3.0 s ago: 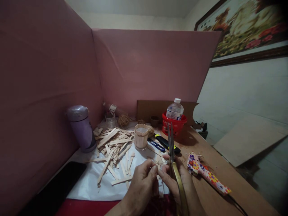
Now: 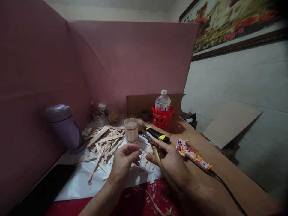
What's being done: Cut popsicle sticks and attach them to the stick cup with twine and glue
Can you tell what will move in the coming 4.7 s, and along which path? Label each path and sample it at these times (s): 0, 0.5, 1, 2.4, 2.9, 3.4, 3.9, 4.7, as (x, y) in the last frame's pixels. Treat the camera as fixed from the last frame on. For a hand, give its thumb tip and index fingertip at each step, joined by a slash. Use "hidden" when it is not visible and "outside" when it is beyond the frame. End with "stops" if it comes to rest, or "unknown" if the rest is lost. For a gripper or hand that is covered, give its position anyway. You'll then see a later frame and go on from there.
gold-handled scissors: (156, 151) (151, 159) (150, 159) (147, 168) stops
popsicle-stick cup with twine bands: (131, 131) (131, 131) (131, 131) (132, 130) (138, 133) (136, 133) (136, 133) (138, 137)
small cut popsicle-stick piece: (140, 150) (127, 142) (123, 141) hidden hidden (139, 148) (149, 136) (150, 133)
left hand: (142, 151)/(139, 150) (130, 142)/(127, 143) (127, 141)/(122, 143) (117, 136)/(114, 137) (125, 138)/(121, 138) (143, 149)/(139, 150) (121, 127)/(116, 125) (141, 135)/(140, 131)
right hand: (149, 156)/(147, 141) (159, 164)/(155, 160) (158, 163)/(153, 159) (135, 126)/(133, 127) (146, 134)/(138, 132) (138, 146)/(141, 149) (150, 132)/(151, 137) (150, 132)/(151, 135)

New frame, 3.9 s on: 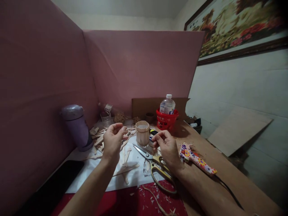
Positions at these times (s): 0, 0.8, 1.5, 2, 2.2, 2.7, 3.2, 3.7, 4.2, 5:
popsicle-stick cup with twine bands: (143, 134) (144, 137) (143, 144) (141, 144) (141, 144) (142, 145) (142, 145) (147, 148) (145, 147) (141, 147)
small cut popsicle-stick piece: (154, 137) (156, 134) (148, 139) (145, 143) (145, 143) (146, 145) (148, 143) (153, 145) (152, 144) (148, 141)
left hand: (129, 127)/(123, 125) (147, 136)/(145, 132) (148, 144)/(143, 138) (146, 141)/(144, 137) (145, 141)/(144, 137) (145, 142)/(142, 138) (148, 146)/(142, 137) (154, 151)/(146, 137) (152, 149)/(145, 136) (143, 141)/(140, 141)
right hand: (155, 133)/(156, 138) (156, 133)/(157, 136) (151, 142)/(148, 142) (148, 147)/(145, 145) (148, 146)/(145, 145) (148, 145)/(148, 147) (149, 144)/(149, 144) (154, 144)/(156, 145) (153, 144)/(153, 144) (152, 144)/(147, 144)

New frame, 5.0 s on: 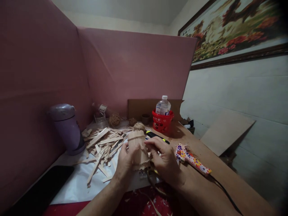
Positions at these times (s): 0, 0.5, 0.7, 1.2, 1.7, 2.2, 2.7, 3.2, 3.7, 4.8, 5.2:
popsicle-stick cup with twine bands: (138, 149) (137, 149) (138, 149) (138, 149) (138, 150) (139, 149) (137, 151) (137, 151) (143, 151) (139, 150) (138, 148)
small cut popsicle-stick piece: (144, 142) (141, 147) (141, 147) (146, 144) (141, 148) (144, 147) (141, 149) (140, 148) hidden (143, 145) (141, 144)
left hand: (139, 143)/(136, 142) (138, 143)/(137, 141) (139, 143)/(138, 140) (137, 142)/(138, 142) (140, 144)/(138, 141) (137, 143)/(139, 139) (139, 144)/(136, 141) (138, 143)/(136, 140) (149, 155)/(142, 138) (138, 142)/(138, 139) (139, 141)/(138, 140)
right hand: (149, 146)/(143, 146) (144, 150)/(139, 149) (146, 151)/(140, 150) (149, 149)/(145, 148) (146, 153)/(140, 149) (148, 150)/(143, 150) (146, 153)/(140, 151) (145, 153)/(139, 149) (155, 150)/(149, 147) (149, 151)/(142, 145) (147, 151)/(140, 145)

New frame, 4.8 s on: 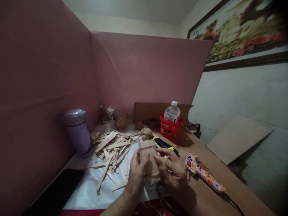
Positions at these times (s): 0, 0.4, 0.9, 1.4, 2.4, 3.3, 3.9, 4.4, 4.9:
small cut popsicle-stick piece: (154, 155) (152, 155) (153, 159) (162, 151) (154, 155) (155, 152) (153, 156) (157, 150) (157, 152)
right hand: (159, 162)/(153, 156) (159, 163)/(152, 156) (157, 160)/(156, 162) (163, 153)/(162, 152) (158, 160)/(153, 155) (159, 158)/(154, 154) (156, 159)/(152, 157) (160, 153)/(155, 150) (161, 155)/(155, 153)

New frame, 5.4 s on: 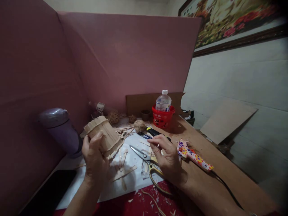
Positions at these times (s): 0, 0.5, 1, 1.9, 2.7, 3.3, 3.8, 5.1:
gold-handled scissors: (150, 162) (147, 159) (149, 158) (158, 152) (157, 155) (161, 162) stops
popsicle-stick cup with twine bands: (104, 137) (109, 137) (116, 140) (108, 137) (115, 136) (110, 135) (112, 136) (135, 139)
left hand: (104, 131)/(101, 130) (109, 133)/(105, 130) (117, 134)/(113, 132) (110, 131)/(101, 129) (118, 135)/(106, 128) (114, 133)/(101, 128) (114, 133)/(103, 127) (139, 144)/(134, 131)
right hand: (152, 144)/(147, 142) (143, 159)/(145, 156) (147, 157)/(148, 157) (153, 146)/(157, 146) (148, 149)/(150, 148) (131, 174)/(125, 173) (136, 160)/(134, 162) (148, 147)/(144, 147)

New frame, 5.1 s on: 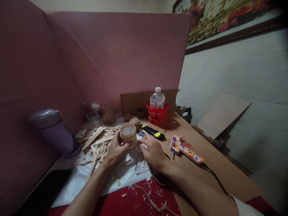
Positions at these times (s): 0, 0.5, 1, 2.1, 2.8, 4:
left hand: (132, 142)/(127, 129) (131, 140)/(127, 130) (133, 142)/(128, 131) (123, 136)/(121, 132) (120, 160)/(120, 161) (151, 180)/(157, 186)
right hand: (141, 144)/(137, 145) (141, 144)/(136, 144) (140, 142)/(137, 142) (144, 138)/(144, 138) (144, 140)/(142, 140) (147, 135)/(145, 135)

